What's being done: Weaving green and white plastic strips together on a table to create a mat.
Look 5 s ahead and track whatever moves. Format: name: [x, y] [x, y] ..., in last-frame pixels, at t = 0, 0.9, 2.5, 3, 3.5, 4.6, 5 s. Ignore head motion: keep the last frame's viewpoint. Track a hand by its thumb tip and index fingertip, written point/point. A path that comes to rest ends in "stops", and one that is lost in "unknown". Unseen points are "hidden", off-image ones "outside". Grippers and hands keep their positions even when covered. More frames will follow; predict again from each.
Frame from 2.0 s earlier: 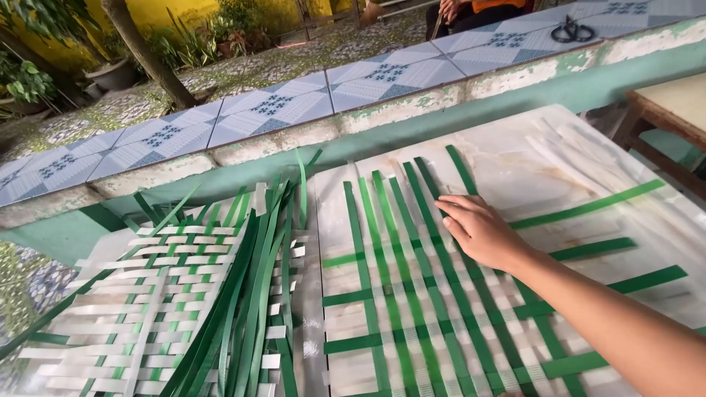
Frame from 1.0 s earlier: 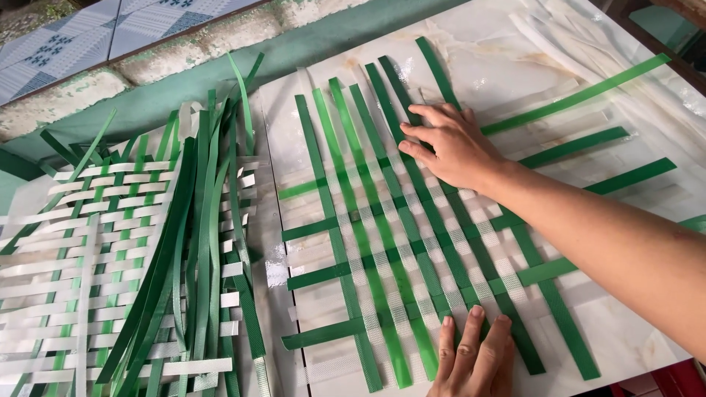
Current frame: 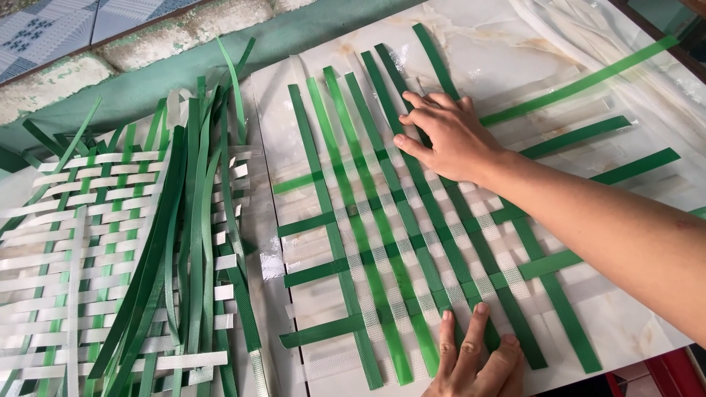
dark green plastic strip: [509, 204] [509, 204] [509, 204] [509, 204] [509, 204] [509, 204] [488, 198]
left hand: [511, 345]/[509, 343] [522, 357]/[519, 352] unknown
right hand: [396, 140]/[404, 128] [395, 150]/[407, 133] [513, 186]/[514, 137] [518, 128]/[520, 149] [513, 127]/[499, 147] [545, 207]/[529, 188] [569, 341]/[602, 347]

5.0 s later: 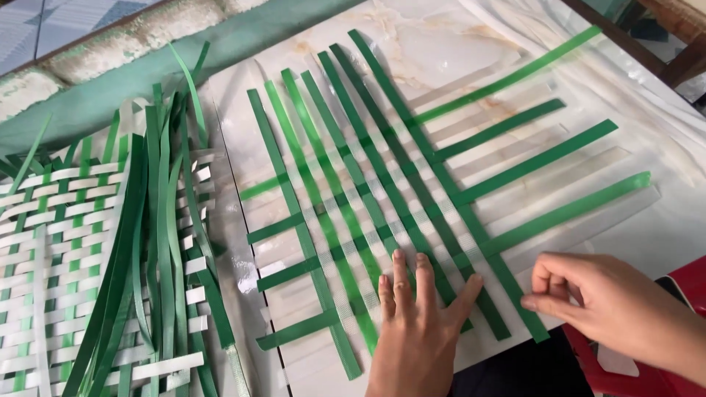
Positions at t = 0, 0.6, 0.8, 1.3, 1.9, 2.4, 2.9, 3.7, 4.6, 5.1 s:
left hand: [451, 311]/[479, 274] [460, 313]/[481, 274] [452, 313]/[480, 278] [470, 321]/[444, 283] [469, 322]/[447, 285] [479, 335]/[449, 282] [474, 336]/[467, 316] [489, 343]/[470, 357] [495, 351]/[482, 355] [481, 353]/[479, 357]
right hand: [527, 306]/[555, 308] [517, 293]/[550, 298] [522, 294]/[547, 299] [513, 300]/[474, 216] [511, 302]/[470, 234] [507, 313]/[468, 224] [451, 269]/[416, 231] [450, 262]/[417, 225] [453, 266]/[420, 227] [452, 269]/[420, 227]

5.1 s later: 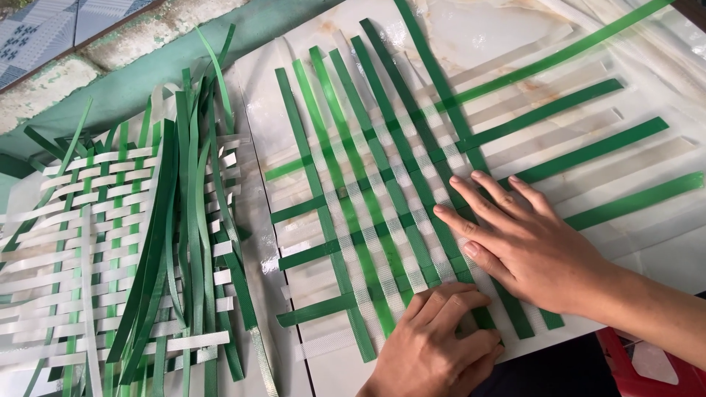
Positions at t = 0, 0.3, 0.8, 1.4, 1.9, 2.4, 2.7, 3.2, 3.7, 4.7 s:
left hand: [492, 341]/[490, 345] [496, 335]/[485, 342] [513, 367]/[496, 317] [511, 364]/[500, 325] [508, 378]/[474, 308] [482, 351]/[475, 311] [474, 352]/[474, 312] [485, 342]/[488, 334] [498, 384]/[461, 311] [486, 380]/[456, 327]
right hand: [468, 254]/[435, 210] [468, 254]/[435, 210] [468, 251]/[436, 207] [467, 251]/[435, 207] [469, 251]/[436, 208] [469, 252]/[435, 209] [468, 252]/[436, 208] [468, 252]/[435, 212] [459, 233]/[427, 196] [459, 232]/[426, 194]

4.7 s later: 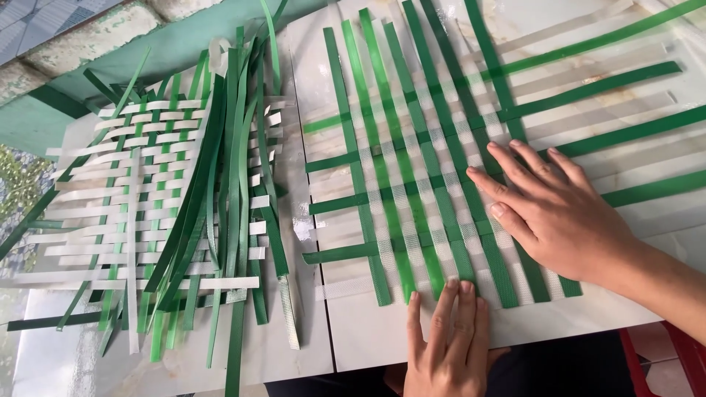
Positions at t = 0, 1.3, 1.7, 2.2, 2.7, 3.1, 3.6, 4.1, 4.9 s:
left hand: [511, 350]/[483, 301] [502, 358]/[474, 296] [486, 339]/[453, 283] [465, 331]/[474, 287] [462, 339]/[461, 290] [467, 343]/[468, 298] [487, 358]/[452, 292] [481, 357]/[435, 293] [481, 348]/[422, 284]

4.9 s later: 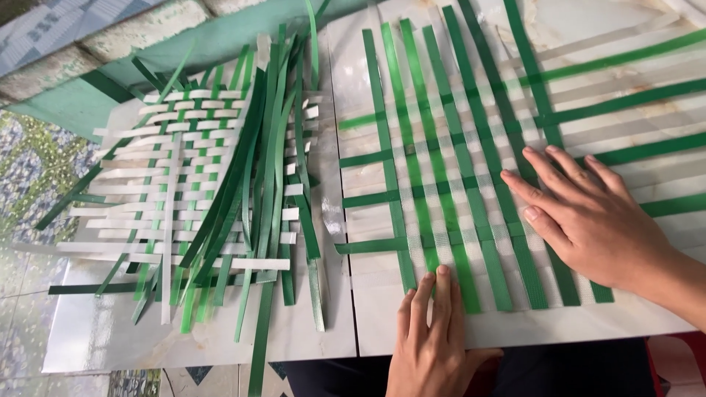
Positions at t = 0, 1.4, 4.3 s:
left hand: [508, 346]/[452, 278] [424, 289]/[413, 263] [421, 288]/[422, 283]

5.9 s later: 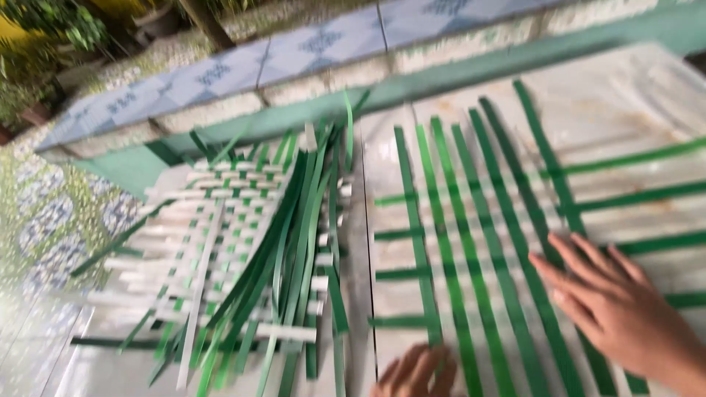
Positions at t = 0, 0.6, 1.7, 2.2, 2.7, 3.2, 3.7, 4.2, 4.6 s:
left hand: [458, 396]/[453, 361] [465, 377]/[462, 368] unknown
right hand: [556, 300]/[531, 258] [566, 309]/[541, 265] [554, 305]/[539, 267] [560, 304]/[538, 267] [561, 306]/[538, 262] [563, 304]/[537, 260] [562, 303]/[536, 260] [559, 308]/[532, 264] [561, 314]/[533, 269]

